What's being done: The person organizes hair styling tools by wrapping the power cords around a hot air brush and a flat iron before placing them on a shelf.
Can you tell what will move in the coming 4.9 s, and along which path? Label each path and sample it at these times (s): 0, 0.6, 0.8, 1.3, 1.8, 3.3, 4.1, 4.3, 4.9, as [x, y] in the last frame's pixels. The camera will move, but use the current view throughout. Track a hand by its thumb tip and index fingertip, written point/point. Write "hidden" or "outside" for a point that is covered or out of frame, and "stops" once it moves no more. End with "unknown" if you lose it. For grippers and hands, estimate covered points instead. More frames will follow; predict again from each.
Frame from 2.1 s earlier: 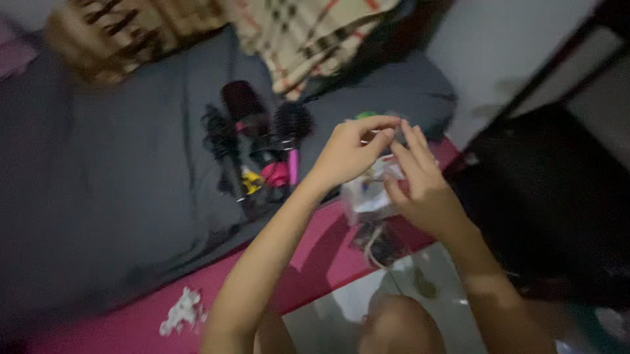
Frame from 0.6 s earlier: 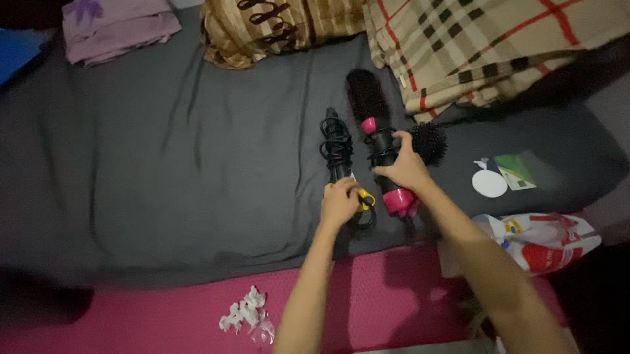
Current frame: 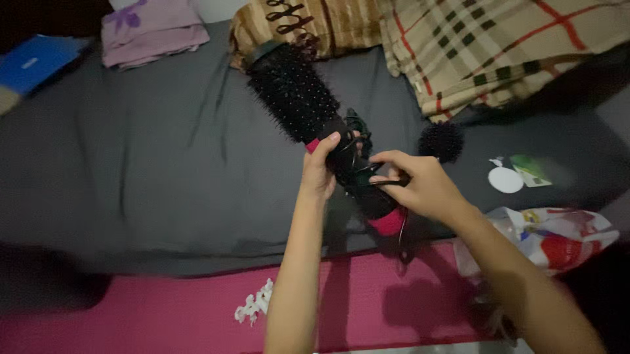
black and pink hot air brush: [333, 143] [350, 163] [362, 175] [353, 155] [362, 149] [307, 149] [350, 136] [326, 135] [239, 129]
left hand: [336, 136]/[348, 131] [360, 169]/[359, 158] [370, 178]/[370, 171] [348, 156]/[373, 145] [353, 140]/[377, 127] [269, 124]/[324, 131] [361, 133]/[361, 134] [334, 122]/[330, 127] [256, 121]/[244, 123]
right hand: [376, 185]/[376, 162] [426, 177]/[425, 183] [455, 167]/[453, 176] [477, 167]/[472, 170] [420, 187]/[410, 174] [466, 181]/[466, 182] [379, 219]/[396, 205] [380, 230]/[390, 220] [427, 253]/[423, 251]

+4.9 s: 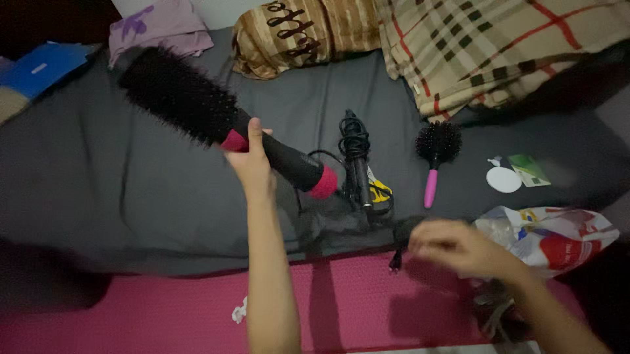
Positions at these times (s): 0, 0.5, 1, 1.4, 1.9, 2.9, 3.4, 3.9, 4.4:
black and pink hot air brush: [236, 128] [249, 135] [279, 142] [291, 148] [307, 155] [302, 158] [302, 158] [301, 161] [311, 138]
left hand: [252, 120]/[242, 122] [246, 121]/[256, 121] [277, 125]/[279, 124] [311, 162]/[310, 163] [322, 172]/[308, 174] [315, 203]/[315, 211] [305, 167]/[301, 173] [307, 164]/[308, 167] [323, 147]/[329, 152]
right hand: [422, 250]/[419, 248] [397, 226]/[388, 209] [323, 240]/[314, 226] [314, 205]/[320, 206] [329, 225]/[313, 232] [395, 258]/[395, 263] [367, 222]/[374, 191] [306, 173]/[314, 163] [340, 168]/[338, 165]

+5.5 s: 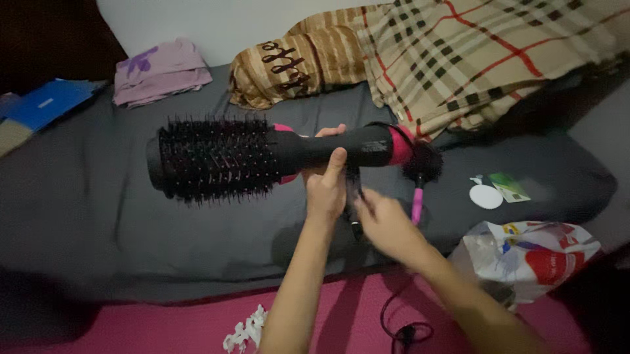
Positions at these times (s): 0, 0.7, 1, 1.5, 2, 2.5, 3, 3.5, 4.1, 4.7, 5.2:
black and pink hot air brush: [285, 154] [336, 159] [302, 158] [309, 166] [329, 165] [334, 173] [352, 168] [392, 175] [360, 162] [350, 161] [330, 160]
left hand: [339, 149]/[333, 132] [354, 175]/[364, 156] [343, 160]/[332, 147] [357, 178]/[344, 159] [371, 180]/[363, 158] [372, 188]/[377, 159] [385, 185]/[393, 177] [410, 199]/[414, 190] [388, 176]/[396, 166] [379, 189]/[379, 160] [372, 170]/[362, 147]
right hand: [356, 201]/[358, 198] [407, 183]/[398, 187] [384, 215]/[380, 233] [406, 201]/[415, 189] [405, 194]/[394, 191] [377, 223]/[379, 226] [390, 217]/[392, 187] [422, 213]/[443, 201] [499, 244]/[507, 243] [508, 144]/[504, 150] [384, 224]/[383, 226]

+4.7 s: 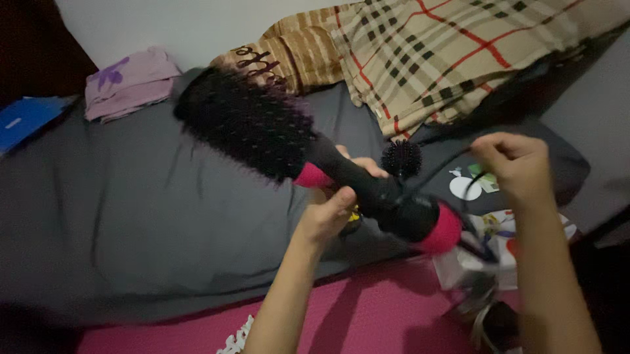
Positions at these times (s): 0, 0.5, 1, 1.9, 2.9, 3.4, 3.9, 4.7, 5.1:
black and pink hot air brush: [325, 165] [306, 165] [298, 166] [317, 172] [323, 175] [330, 175] [330, 171] [365, 160] [419, 149]
left hand: [354, 192]/[353, 162] [347, 173]/[337, 151] [339, 178]/[328, 159] [351, 187]/[341, 159] [354, 204]/[346, 167] [348, 198]/[348, 165] [344, 179]/[347, 153] [372, 178]/[366, 169] [417, 213]/[395, 172]
right hand: [477, 140]/[474, 146] [365, 224]/[365, 226] [390, 209]/[401, 201] [357, 244]/[358, 243] [434, 213]/[440, 180] [413, 200]/[380, 184] [398, 194]/[370, 206] [377, 235]/[386, 184] [412, 191]/[407, 182]

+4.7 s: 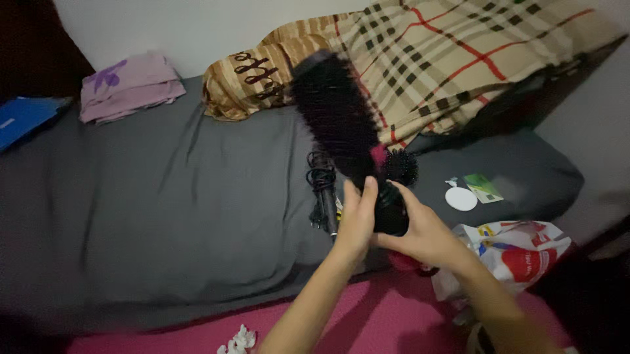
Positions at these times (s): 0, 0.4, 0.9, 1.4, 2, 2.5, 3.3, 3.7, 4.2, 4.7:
black and pink hot air brush: [364, 162] [419, 153] [444, 149] outside outside outside outside outside outside outside
left hand: [371, 181]/[365, 171] [415, 216]/[394, 175] [410, 216]/[405, 183] [628, 255]/[613, 198] outside outside outside outside outside outside
right hand: [376, 238]/[385, 186] [410, 194]/[405, 185] [432, 194]/[426, 177] [610, 275]/[609, 226] outside outside outside outside outside outside

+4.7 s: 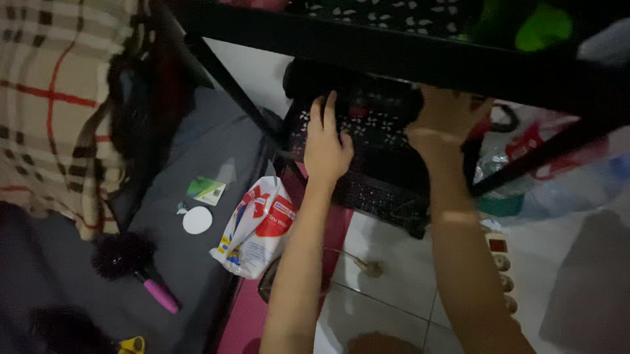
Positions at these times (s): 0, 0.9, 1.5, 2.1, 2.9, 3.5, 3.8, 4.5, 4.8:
black hair iron with wrapped cord: [69, 334] [69, 334] [69, 334] [69, 334] [99, 351] [103, 326] [76, 324] outside outside
left hand: [344, 133]/[331, 93] [338, 127]/[325, 101] [331, 152]/[320, 129] [196, 234]/[178, 215] outside outside outside outside outside
right hand: [425, 120]/[428, 76] [396, 151]/[407, 115] [355, 161]/[364, 129] [222, 227]/[208, 194] outside/[106, 351] [124, 352]/[113, 319] outside/[103, 317] outside outside

